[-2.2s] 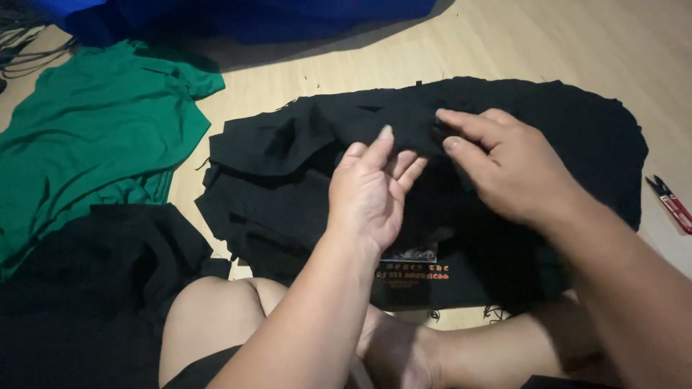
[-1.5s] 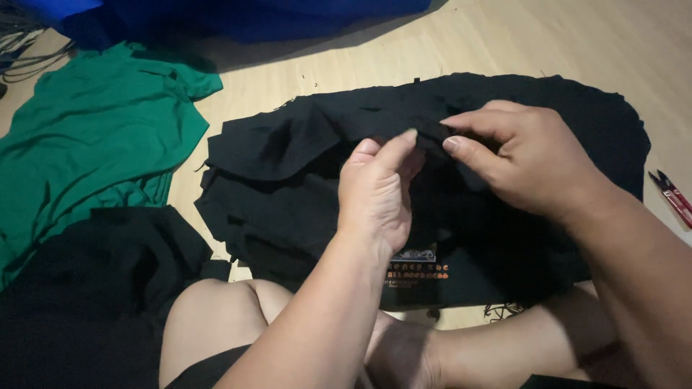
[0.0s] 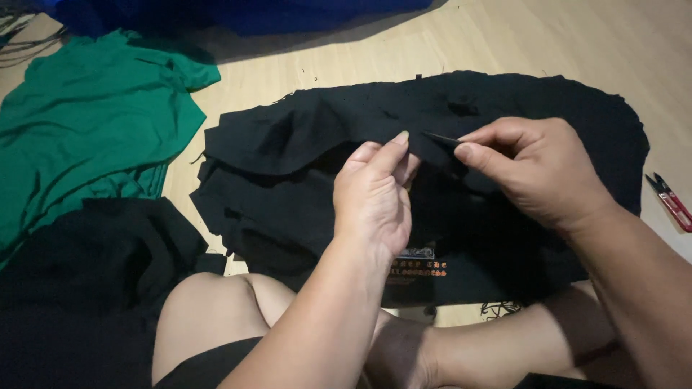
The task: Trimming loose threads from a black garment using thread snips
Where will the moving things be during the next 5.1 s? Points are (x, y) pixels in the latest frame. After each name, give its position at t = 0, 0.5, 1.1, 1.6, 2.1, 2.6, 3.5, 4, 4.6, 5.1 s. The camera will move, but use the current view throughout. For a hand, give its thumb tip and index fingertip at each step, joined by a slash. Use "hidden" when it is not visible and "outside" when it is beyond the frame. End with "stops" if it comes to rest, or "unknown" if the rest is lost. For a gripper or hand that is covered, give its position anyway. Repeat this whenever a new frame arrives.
black thread snips: (447, 139) (450, 136) (450, 141) (437, 137) (439, 143) (440, 132) (442, 138) (435, 137) stops
left hand: (407, 133)/(387, 160) (413, 131)/(392, 156) (399, 129)/(373, 157) (417, 140)/(407, 144) (392, 131)/(372, 167) (396, 128)/(377, 161) (406, 133)/(393, 145) (395, 127)/(380, 155) (402, 134)/(375, 164) (399, 130)/(377, 157)
right hand: (459, 151)/(454, 148) (460, 147)/(458, 146) (463, 153)/(472, 150) (452, 146)/(459, 142) (451, 151)/(460, 145) (454, 143)/(458, 142) (454, 148)/(463, 146) (447, 148)/(454, 148) (447, 147)/(451, 148) (445, 144)/(450, 144)

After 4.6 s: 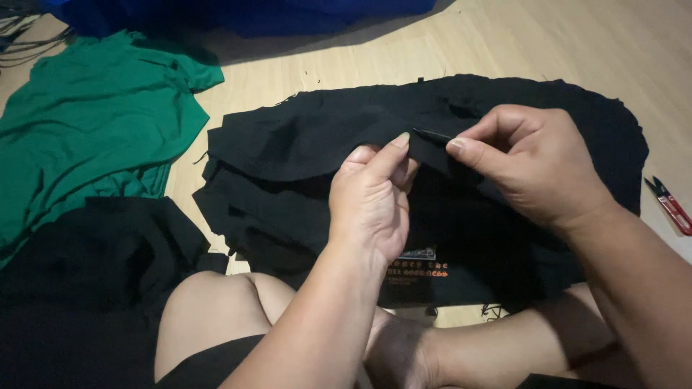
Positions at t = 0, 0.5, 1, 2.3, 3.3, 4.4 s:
black thread snips: (437, 136) (436, 134) (434, 146) (434, 138) (423, 141) (424, 143)
left hand: (406, 135)/(379, 163) (403, 130)/(381, 157) (396, 139)/(361, 168) (408, 138)/(384, 146) (401, 138)/(368, 168) (400, 142)/(376, 151)
right hand: (451, 147)/(455, 148) (448, 145)/(453, 144) (446, 157)/(452, 157) (447, 143)/(460, 164) (439, 146)/(448, 159) (439, 148)/(449, 159)

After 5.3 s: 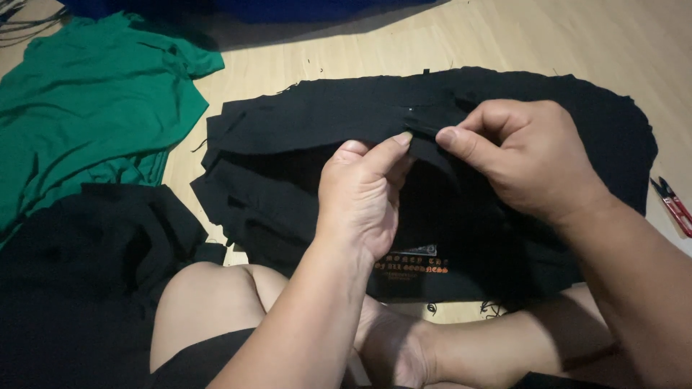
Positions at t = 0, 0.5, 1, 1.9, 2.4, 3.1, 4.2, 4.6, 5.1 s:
black T-shirt: (426, 157) (424, 156) (418, 155) (418, 158) (413, 157) (402, 152) stops
black thread snips: (426, 131) (429, 129) (417, 130) (413, 128) (412, 134) (427, 140) (409, 134) (404, 143) (400, 139)
left hand: (409, 134)/(382, 145) (396, 129)/(362, 160) (377, 122)/(359, 145) (395, 134)/(365, 154) (381, 132)/(342, 167) (361, 125)/(333, 147) (380, 133)/(338, 156) (384, 137)/(342, 158) (385, 138)/(339, 161)
right hand: (441, 136)/(452, 149) (445, 135)/(456, 151) (431, 137)/(442, 152) (429, 134)/(443, 153) (427, 139)/(439, 150) (417, 154)/(429, 154) (421, 142)/(437, 162) (419, 149)/(433, 159) (413, 145)/(428, 157)

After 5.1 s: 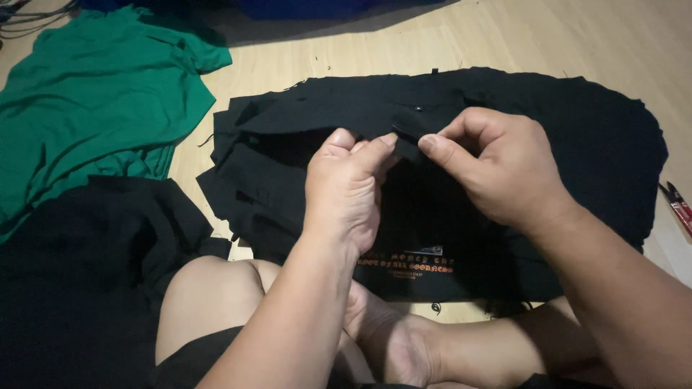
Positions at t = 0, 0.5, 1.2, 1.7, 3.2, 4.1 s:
left hand: (397, 135)/(350, 158) (382, 131)/(359, 149) (388, 131)/(366, 145) (372, 122)/(355, 147) (396, 140)/(374, 149) (382, 135)/(359, 152)

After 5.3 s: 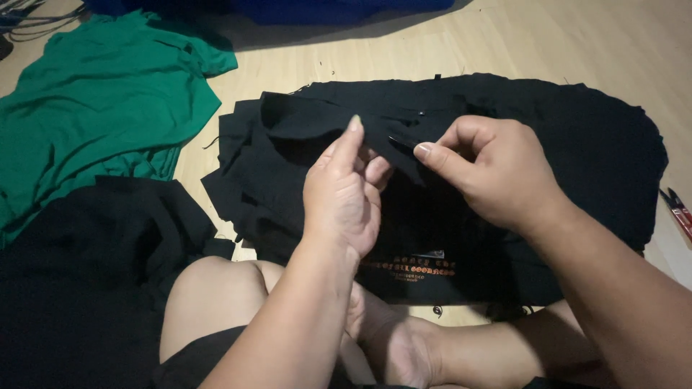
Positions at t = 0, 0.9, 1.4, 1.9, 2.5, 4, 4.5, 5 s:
black T-shirt: (410, 159) (400, 160) (401, 159) (401, 158) (402, 157) (401, 158) (399, 158) (394, 157)
black thread snips: (407, 144) (396, 139) (398, 135) (402, 132) (404, 134) (403, 133) (396, 140) (386, 135)
left hand: (361, 119)/(353, 149) (368, 133)/(332, 169) (369, 132)/(334, 167) (366, 129)/(334, 161) (369, 128)/(337, 157) (383, 135)/(354, 137) (378, 133)/(347, 138) (366, 130)/(362, 124)
right hand: (419, 150)/(437, 167) (408, 146)/(425, 164) (411, 142)/(428, 166) (414, 141)/(428, 165) (416, 142)/(435, 167) (416, 140)/(432, 164) (409, 145)/(431, 166) (399, 140)/(420, 157)

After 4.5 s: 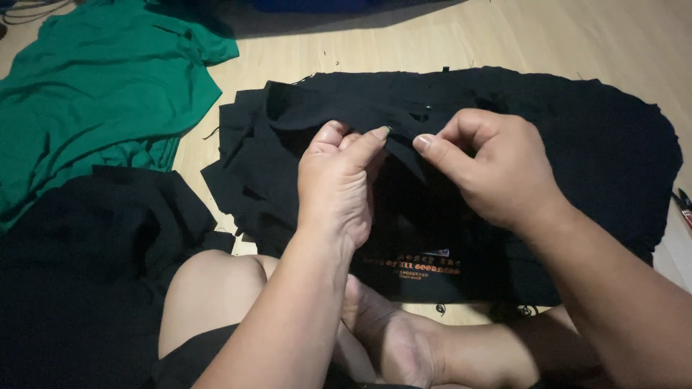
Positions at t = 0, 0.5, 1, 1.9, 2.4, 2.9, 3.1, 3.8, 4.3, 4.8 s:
black T-shirt: (409, 153) (403, 153) (401, 152) (396, 150) (390, 150) (395, 155) (391, 156) stops
black thread snips: (405, 135) (395, 129) (391, 128) (392, 122) (411, 150) (397, 133) (383, 138) (379, 135) (385, 127) (380, 128)
left hand: (387, 128)/(354, 132) (374, 124)/(371, 118) (368, 123)/(339, 153) (355, 120)/(345, 140) (336, 115)/(336, 132) (355, 127)/(318, 152) (358, 128)/(327, 141) (362, 129)/(346, 117) (362, 126)/(339, 123) (367, 132)/(330, 110)
right hand: (419, 141)/(441, 163) (408, 135)/(429, 154) (405, 135)/(424, 152) (407, 126)/(425, 156) (400, 162)/(414, 168) (410, 142)/(422, 161) (399, 145)/(413, 160) (394, 141)/(412, 156) (397, 137)/(418, 159) (395, 133)/(415, 152)

